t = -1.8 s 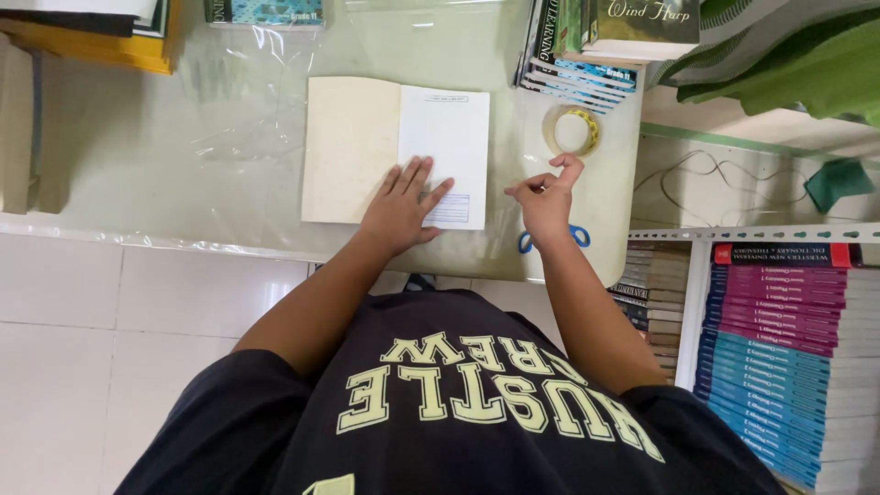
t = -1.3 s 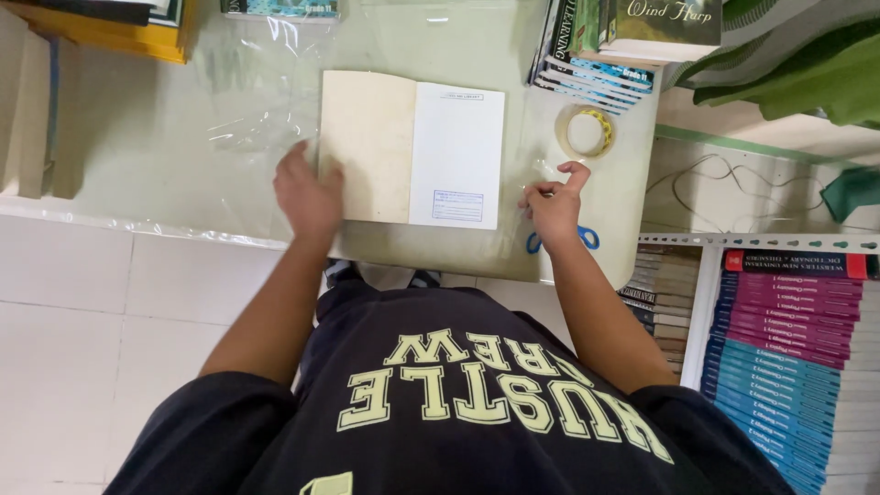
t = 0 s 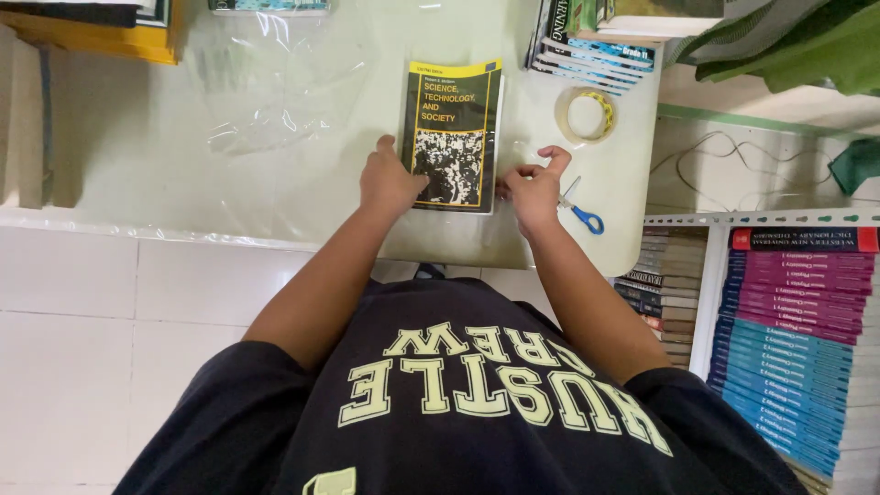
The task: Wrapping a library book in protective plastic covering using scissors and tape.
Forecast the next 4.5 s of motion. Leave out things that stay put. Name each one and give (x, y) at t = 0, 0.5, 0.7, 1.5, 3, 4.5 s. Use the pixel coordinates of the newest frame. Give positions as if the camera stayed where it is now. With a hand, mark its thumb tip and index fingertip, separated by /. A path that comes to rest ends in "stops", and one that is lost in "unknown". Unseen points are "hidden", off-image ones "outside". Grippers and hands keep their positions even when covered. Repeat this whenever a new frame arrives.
black and yellow paperback book: (452, 138) (455, 140) (456, 140) (444, 155) (464, 166) (464, 129)
clear plastic book cover: (452, 142) (455, 144) (455, 144) (445, 165) (464, 171) (443, 196)
left hand: (419, 180)/(392, 136) (439, 168)/(409, 149) (429, 153)/(416, 146) (416, 210)/(420, 156) (440, 180)/(435, 161) (477, 163)/(459, 139)
right hand: (509, 174)/(541, 155) (495, 169)/(537, 152) (496, 175)/(541, 149) (490, 150)/(530, 139) (514, 169)/(555, 164) (489, 152)/(534, 149)

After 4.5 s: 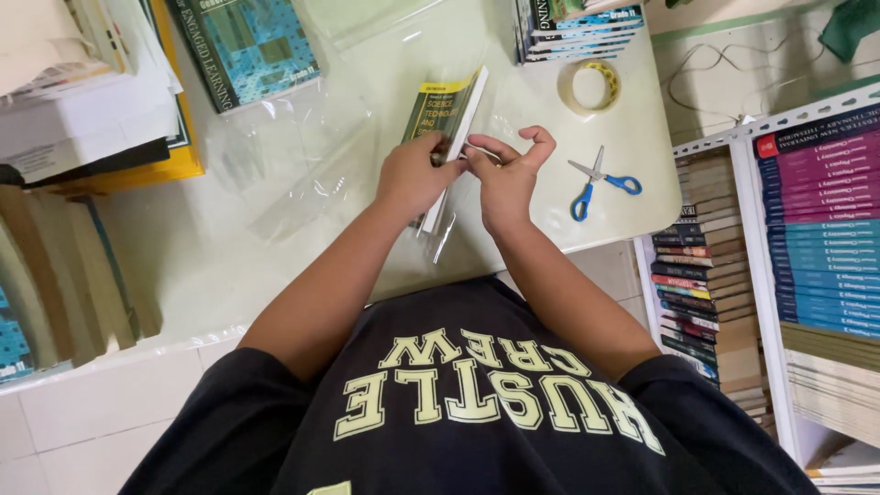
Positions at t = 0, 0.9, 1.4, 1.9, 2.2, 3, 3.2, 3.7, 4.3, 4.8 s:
black and yellow paperback book: (443, 138) (436, 145) (431, 142) (430, 148) (429, 151) (451, 151) (467, 136) (459, 138) (461, 142) (431, 144)
clear plastic book cover: (443, 206) (435, 161) (431, 156) (430, 163) (429, 166) (460, 171) (467, 149) (459, 144) (461, 158) (431, 160)
left hand: (465, 166)/(443, 147) (368, 122)/(369, 117) (364, 119)/(337, 91) (362, 121)/(338, 103) (361, 123)/(346, 124) (437, 145)/(425, 108) (463, 182)/(457, 149) (459, 187)/(456, 141) (436, 179)/(446, 130) (357, 150)/(337, 126)
right hand: (473, 151)/(518, 133) (522, 167)/(567, 144) (512, 178)/(558, 159) (515, 184)/(563, 165) (515, 185)/(561, 167) (510, 168)/(557, 146) (509, 167)/(559, 143) (500, 165)/(552, 143) (502, 160)/(552, 137) (520, 159)/(570, 137)

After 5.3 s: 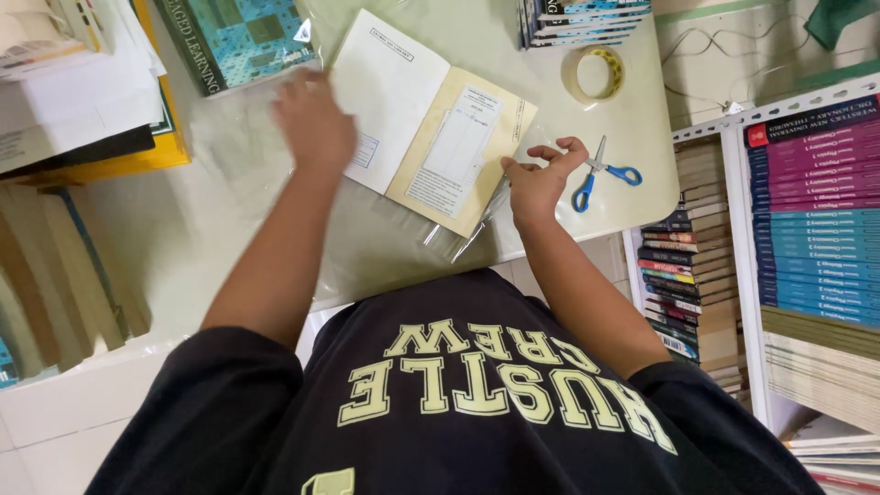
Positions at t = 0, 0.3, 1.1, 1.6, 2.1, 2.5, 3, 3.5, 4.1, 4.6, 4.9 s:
black and yellow paperback book: (421, 129) (422, 131) (448, 122) (459, 117) (496, 101) (502, 102) (501, 106) (501, 107) (507, 109) stops
clear plastic book cover: (424, 146) (428, 142) (509, 152) (522, 157) (526, 171) (522, 180) (526, 179) (529, 178) (530, 181) stops
left hand: (350, 115)/(323, 74) (492, 240)/(485, 187) (507, 210)/(509, 184) (503, 228)/(517, 190) (465, 214)/(496, 197) (479, 211)/(479, 203) (486, 194)/(475, 200) (505, 214)/(509, 203) (507, 218)/(516, 190) (526, 204)/(516, 191) (517, 189)/(510, 189)
right hand: (506, 163)/(556, 141) (511, 167)/(561, 148) (586, 137)/(609, 102) (580, 146)/(578, 129) (579, 181)/(578, 167) (577, 173)/(603, 138) (577, 168)/(605, 137) (583, 162)/(607, 128) (551, 180)/(552, 174) (537, 181)/(537, 181) (537, 180)/(539, 180)

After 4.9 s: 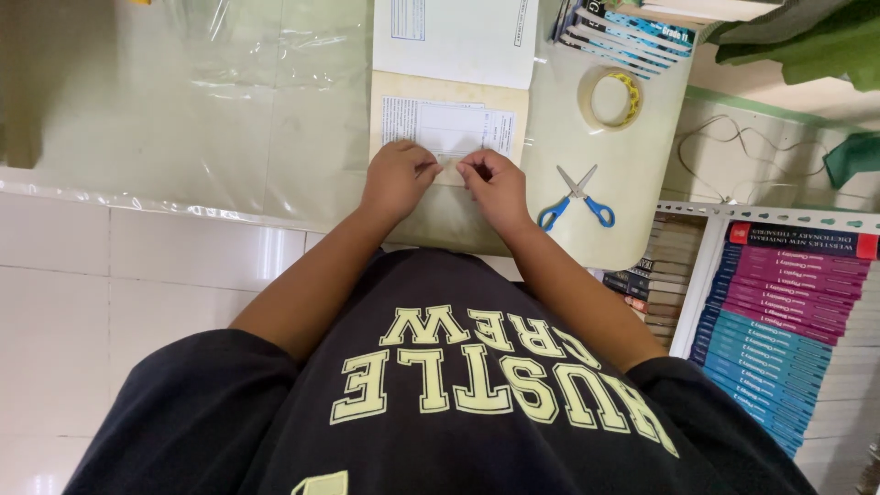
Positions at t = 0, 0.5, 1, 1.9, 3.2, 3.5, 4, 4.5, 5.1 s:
black and yellow paperback book: (451, 84) (451, 84) (451, 84) (451, 84) (451, 84) (451, 84) (468, 87) (480, 74) (483, 97)
clear plastic book cover: (448, 168) (448, 170) (447, 170) (448, 167) (447, 168) (450, 166) (465, 162) (488, 125) (486, 166)
left hand: (438, 168)/(431, 165) (438, 170)/(427, 168) (438, 169)/(428, 164) (438, 167)/(427, 162) (425, 172)/(415, 160) (439, 170)/(416, 159) (414, 122)/(405, 115) (382, 85)/(401, 49) (399, 128)/(423, 133)
right hand: (460, 167)/(462, 168) (462, 170)/(466, 168) (460, 170)/(467, 166) (459, 171)/(469, 172) (477, 163)/(487, 147) (464, 168)/(491, 145) (539, 132)/(551, 127) (564, 156)/(583, 110) (550, 174)/(552, 146)

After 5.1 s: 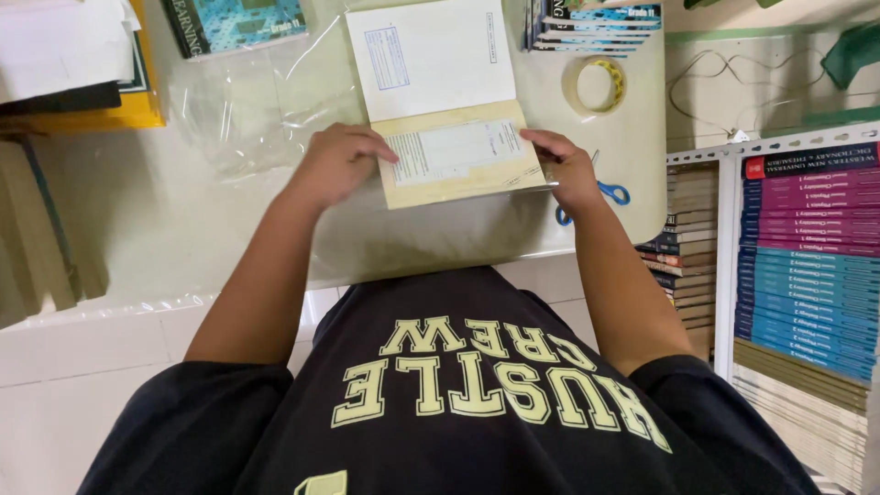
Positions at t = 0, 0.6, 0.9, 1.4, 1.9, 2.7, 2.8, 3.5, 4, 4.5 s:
black and yellow paperback book: (443, 107) (422, 109) (422, 109) (422, 109) (422, 109) (422, 109) (422, 109) (422, 109) (422, 109) (412, 50)
clear plastic book cover: (461, 172) (451, 185) (446, 187) (441, 183) (437, 188) (443, 185) (445, 184) (443, 184) (444, 163) (416, 48)
left hand: (366, 159)/(390, 158) (437, 224)/(431, 207) (442, 198)/(434, 193) (436, 186)/(423, 189) (435, 195)/(406, 183) (424, 192)/(415, 190) (431, 190)/(413, 191) (418, 191)/(413, 184) (304, 141)/(317, 114) (343, 84)/(309, 71)
right hand: (530, 163)/(524, 135) (478, 216)/(473, 191) (462, 189)/(466, 187) (449, 181)/(463, 183) (450, 190)/(465, 186) (491, 164)/(491, 162) (485, 165)/(485, 158) (473, 179)/(479, 177) (548, 112)/(543, 85) (471, 86)/(501, 70)

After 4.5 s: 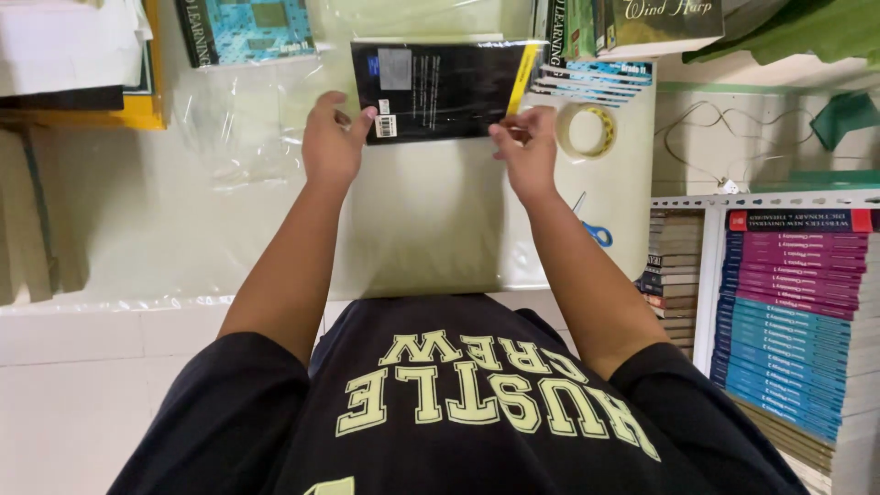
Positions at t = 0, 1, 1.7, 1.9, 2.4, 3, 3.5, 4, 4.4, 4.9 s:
black and yellow paperback book: (443, 92) (452, 125) (493, 172) (495, 173) (483, 174) (470, 171) (466, 170) (437, 162) (412, 161) (420, 184)
clear plastic book cover: (443, 88) (449, 129) (489, 173) (492, 174) (482, 174) (494, 160) (490, 159) (439, 171) (413, 172) (421, 194)
left hand: (372, 114)/(340, 98) (436, 123)/(414, 90) (434, 217)/(441, 214) (430, 193)/(430, 183) (438, 181)/(436, 172) (454, 178)/(426, 159) (443, 183)/(425, 152) (404, 142)/(405, 94) (337, 138)/(323, 120) (353, 166)/(324, 183)
right hand: (493, 129)/(522, 118) (463, 176)/(467, 145) (452, 209)/(478, 175) (450, 211)/(477, 173) (444, 220)/(485, 151) (493, 195)/(497, 147) (481, 192)/(496, 149) (487, 182)/(477, 158) (481, 193)/(485, 180) (493, 206)/(501, 193)

